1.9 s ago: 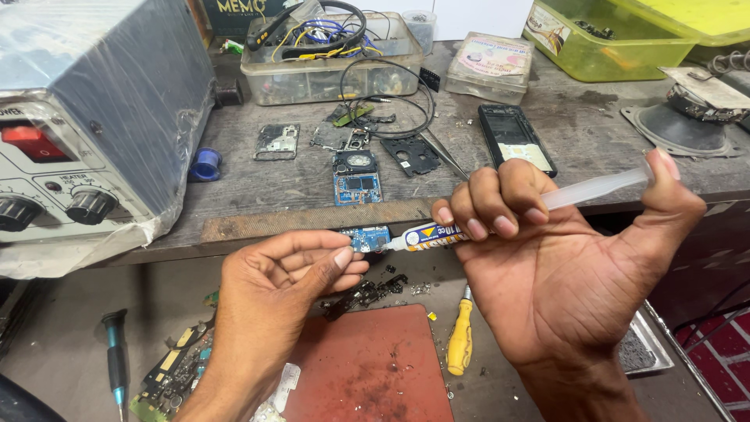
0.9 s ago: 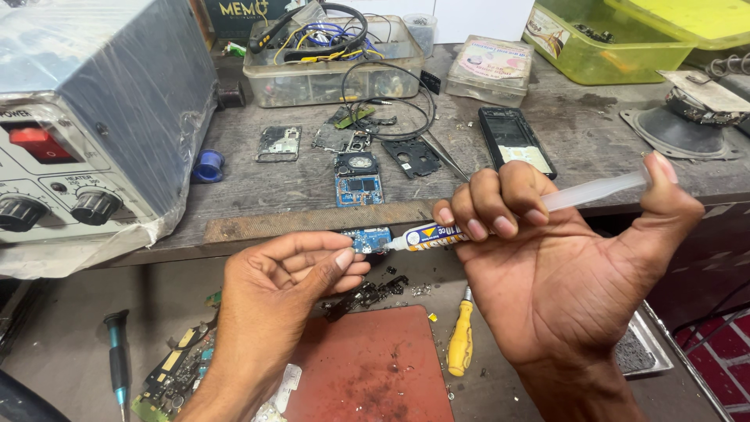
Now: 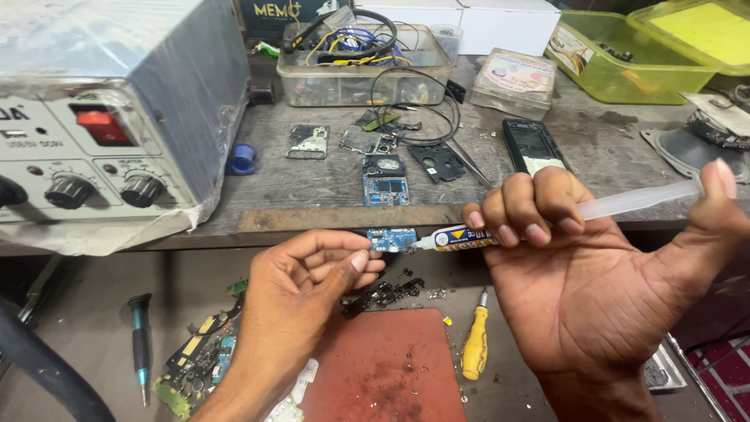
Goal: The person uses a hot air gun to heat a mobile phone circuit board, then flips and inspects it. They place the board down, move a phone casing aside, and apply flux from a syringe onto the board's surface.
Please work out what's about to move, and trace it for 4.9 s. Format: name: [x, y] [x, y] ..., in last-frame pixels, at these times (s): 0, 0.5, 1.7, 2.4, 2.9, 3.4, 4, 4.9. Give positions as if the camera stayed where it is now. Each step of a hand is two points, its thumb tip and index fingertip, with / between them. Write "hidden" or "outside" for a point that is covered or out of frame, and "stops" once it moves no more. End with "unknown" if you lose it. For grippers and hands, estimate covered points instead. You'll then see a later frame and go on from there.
flux syringe: [553, 218] [483, 178] [412, 116] [398, 120] [395, 119] [392, 120] [464, 125] outside
left hand: [361, 255]/[371, 246] [371, 263]/[373, 247] [363, 261]/[373, 239] [362, 262]/[372, 238] [365, 263]/[373, 239] [364, 262]/[371, 238] [367, 271]/[369, 245] [458, 374]/[462, 332]
right hand: [736, 185]/[588, 242] [665, 105]/[532, 214] outside/[451, 112] outside/[439, 114] outside/[436, 113] outside/[430, 113] outside/[502, 132] outside

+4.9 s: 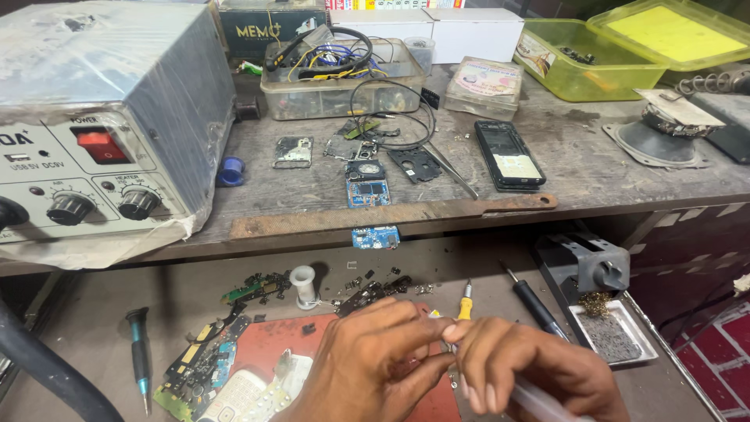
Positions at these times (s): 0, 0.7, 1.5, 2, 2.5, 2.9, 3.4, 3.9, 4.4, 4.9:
flux syringe: [525, 395] [465, 387] [468, 390] [468, 393] [465, 388] [426, 348] stops
metal tweezers: hidden hidden hidden hidden outside outside outside outside [388, 413] [383, 413]
left hand: [448, 363]/[449, 323] [423, 385]/[423, 363] [413, 380]/[425, 357] [416, 370]/[415, 356] [352, 377]/[379, 352] [282, 368]/[305, 340] [211, 310]/[219, 281] [245, 330]/[251, 306] [272, 357]/[273, 329] [227, 329]/[251, 289]
right hand: [517, 403]/[502, 401] [478, 403]/[480, 370] [483, 389]/[469, 364] [458, 374]/[448, 351] [454, 361]/[445, 335] [449, 370]/[444, 344] outside outside outside/[386, 406] outside/[381, 410]

